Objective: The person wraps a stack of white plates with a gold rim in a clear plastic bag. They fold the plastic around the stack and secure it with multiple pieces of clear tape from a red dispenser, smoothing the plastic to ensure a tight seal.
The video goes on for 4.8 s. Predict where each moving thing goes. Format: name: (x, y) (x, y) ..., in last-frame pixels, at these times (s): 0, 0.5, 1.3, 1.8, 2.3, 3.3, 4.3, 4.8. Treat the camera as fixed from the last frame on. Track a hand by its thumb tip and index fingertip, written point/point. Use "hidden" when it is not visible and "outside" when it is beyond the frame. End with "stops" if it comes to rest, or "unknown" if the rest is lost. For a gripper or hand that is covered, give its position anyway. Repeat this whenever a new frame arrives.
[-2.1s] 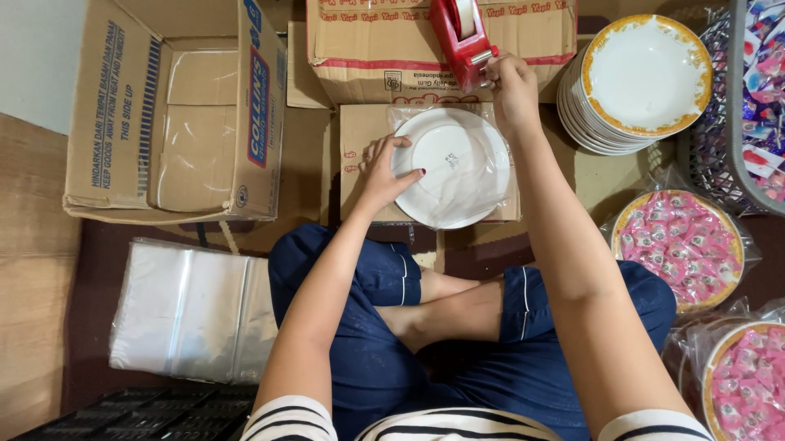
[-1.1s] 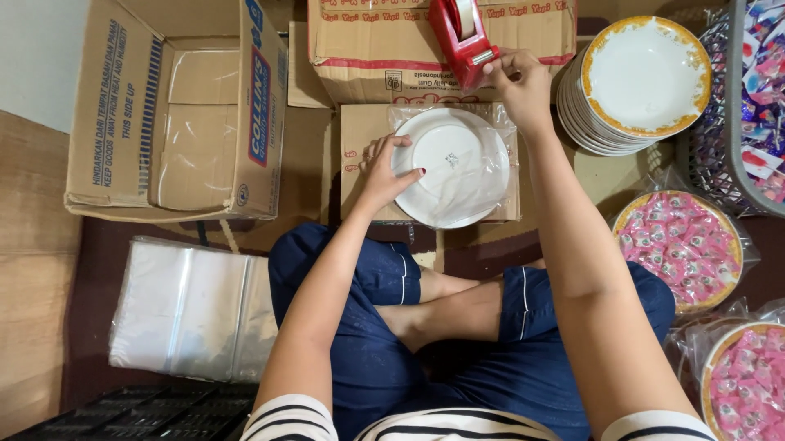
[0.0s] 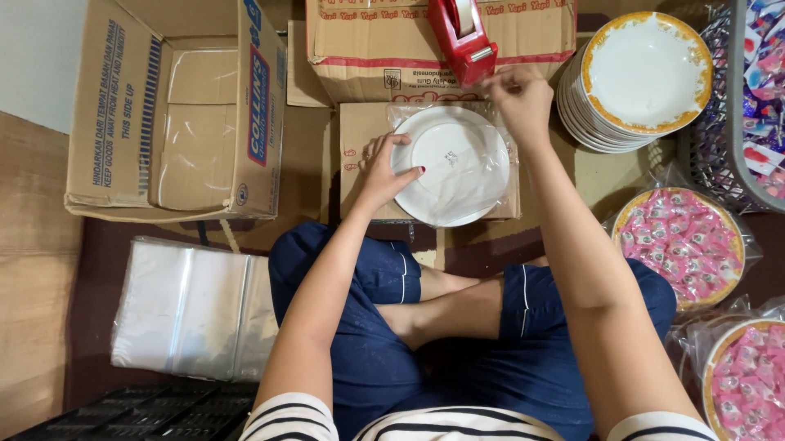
piece of clear tape: (486, 85) (430, 164) (439, 165) (439, 163) (439, 165) (439, 169) hidden hidden
left hand: (419, 174)/(409, 143) (425, 172)/(413, 143) (422, 167)/(410, 142) (423, 166)/(412, 140) (422, 168)/(411, 142) (423, 169)/(412, 142) (394, 186)/(392, 181) (401, 188)/(404, 182)
right hand: (492, 86)/(489, 86) (440, 156)/(437, 132) (441, 164)/(444, 161) (442, 161)/(447, 161) (439, 167)/(448, 162) (442, 170)/(459, 167) (526, 149)/(500, 158) (545, 149)/(505, 147)

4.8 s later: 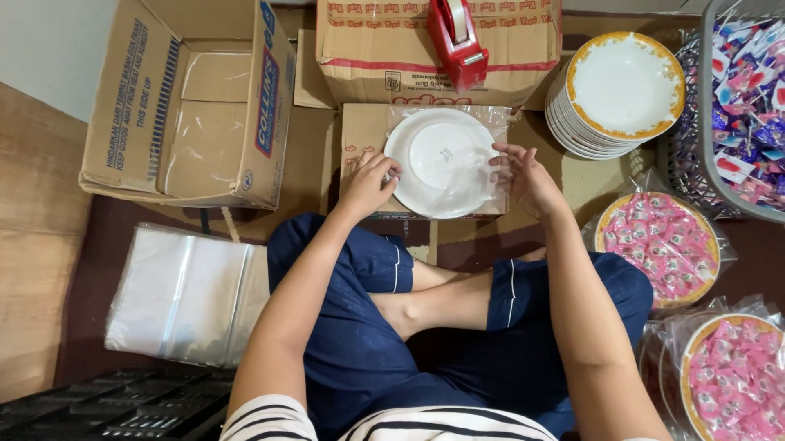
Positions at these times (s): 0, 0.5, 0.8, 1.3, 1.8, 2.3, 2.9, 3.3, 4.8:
left hand: (396, 182)/(399, 175) (446, 188)/(444, 176) (472, 203)/(463, 160) (446, 169)/(436, 167) (459, 160)/(443, 158) (440, 179)/(444, 163) (449, 146)/(442, 142) (452, 147)/(438, 140) (438, 142)/(446, 129)
right hand: (532, 145)/(496, 144) (508, 156)/(494, 145) (498, 167)/(486, 145) (487, 171)/(481, 145) (457, 168)/(465, 153) (467, 155)/(467, 152) (458, 152)/(465, 153) (464, 146)/(467, 132) (463, 143)/(463, 126)

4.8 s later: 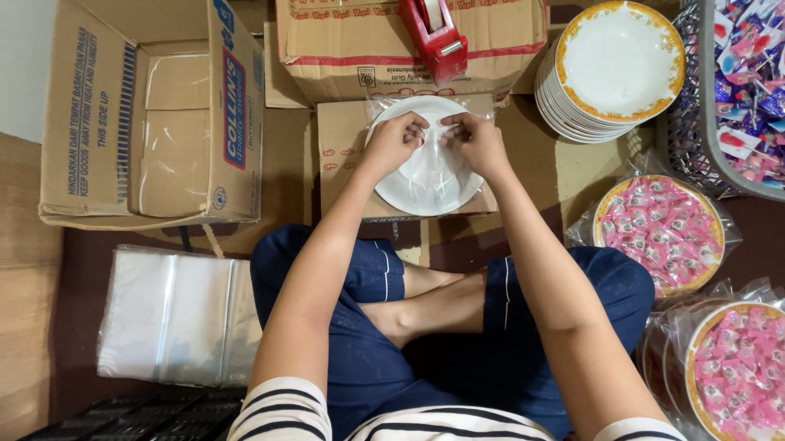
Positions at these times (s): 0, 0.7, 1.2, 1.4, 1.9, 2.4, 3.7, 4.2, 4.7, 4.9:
left hand: (418, 143)/(426, 130) (420, 140)/(422, 132) (424, 134)/(408, 127) (423, 133)/(406, 126) (422, 145)/(420, 141) (398, 157)/(424, 150) (421, 156)/(421, 150) (418, 172)/(425, 153) (426, 161)/(432, 150) (430, 158)/(436, 152)
right hand: (444, 143)/(443, 125) (443, 136)/(437, 130) (442, 134)/(434, 126) (430, 142)/(430, 127) (433, 142)/(432, 133) (437, 137)/(432, 133) (454, 155)/(450, 149) (455, 150)/(449, 142) (450, 154)/(443, 133) (441, 163)/(438, 137)

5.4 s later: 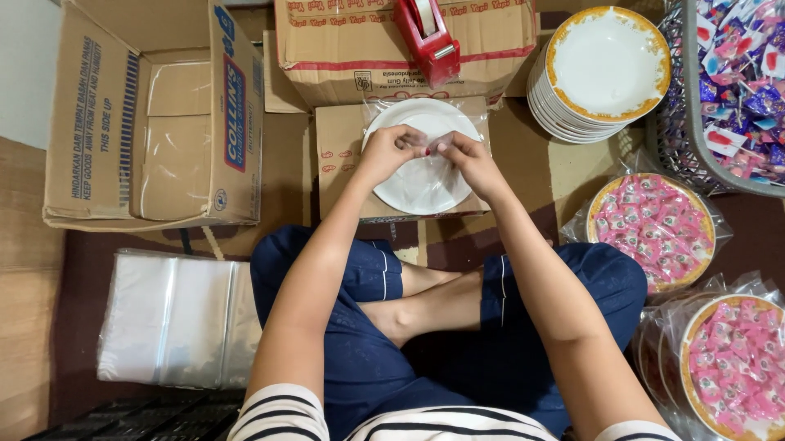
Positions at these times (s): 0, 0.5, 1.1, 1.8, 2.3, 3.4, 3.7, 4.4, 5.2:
white plate: (422, 156) (423, 156) (421, 156) (422, 156) (421, 156) (422, 156) (422, 158) (424, 163) (393, 162)
clear plastic bag: (428, 156) (430, 155) (428, 155) (429, 154) (429, 156) (426, 155) (426, 157) (428, 162) (398, 162)
left hand: (425, 157)/(421, 134) (415, 149)/(426, 143) (426, 151)/(430, 139) (417, 165)/(423, 150) (421, 162)/(422, 155) (419, 151)/(417, 132) (419, 151)/(415, 135) (421, 149)/(431, 146) (386, 157)/(391, 150)
right hand: (437, 150)/(434, 154) (443, 147)/(439, 140) (442, 146)/(442, 139) (443, 144)/(444, 139) (441, 143)/(442, 138) (439, 140)/(435, 133) (434, 143)/(433, 133) (434, 139)/(449, 126) (465, 37)/(460, 32)

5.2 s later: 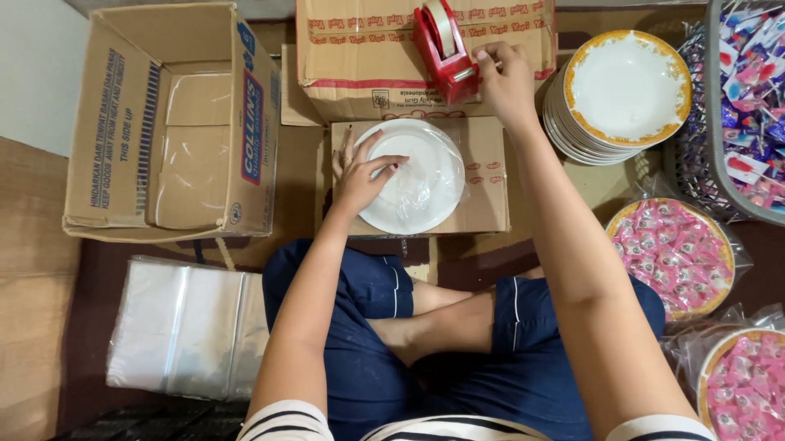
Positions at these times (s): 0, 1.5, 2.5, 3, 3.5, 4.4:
piece of clear tape: hidden hidden (474, 81) (446, 128) (416, 161) (418, 164)
right hand: (484, 55)/(478, 51) (482, 74)/(482, 81) (476, 86)/(478, 88) (470, 125)/(458, 127) (442, 182)/(425, 160) (443, 192)/(425, 166)

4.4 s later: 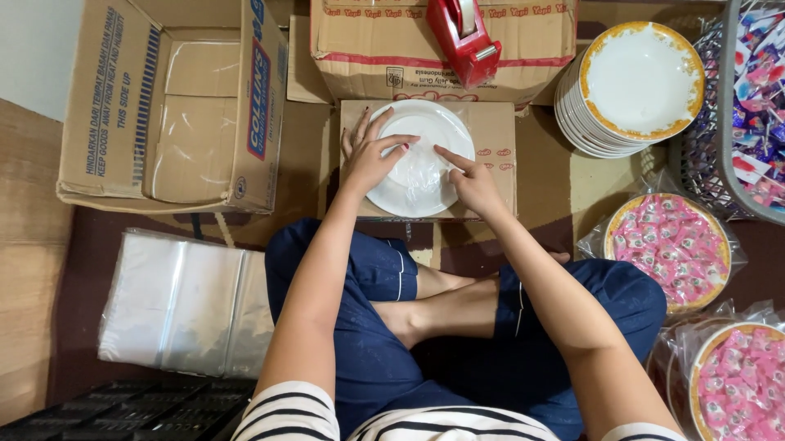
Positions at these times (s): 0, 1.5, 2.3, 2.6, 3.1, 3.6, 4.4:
right hand: (456, 179)/(440, 151) (433, 163)/(427, 147) (439, 139)/(445, 137) (440, 140)/(446, 139) (445, 136)/(449, 133) (426, 147)/(449, 126) (519, 54)/(514, 51)

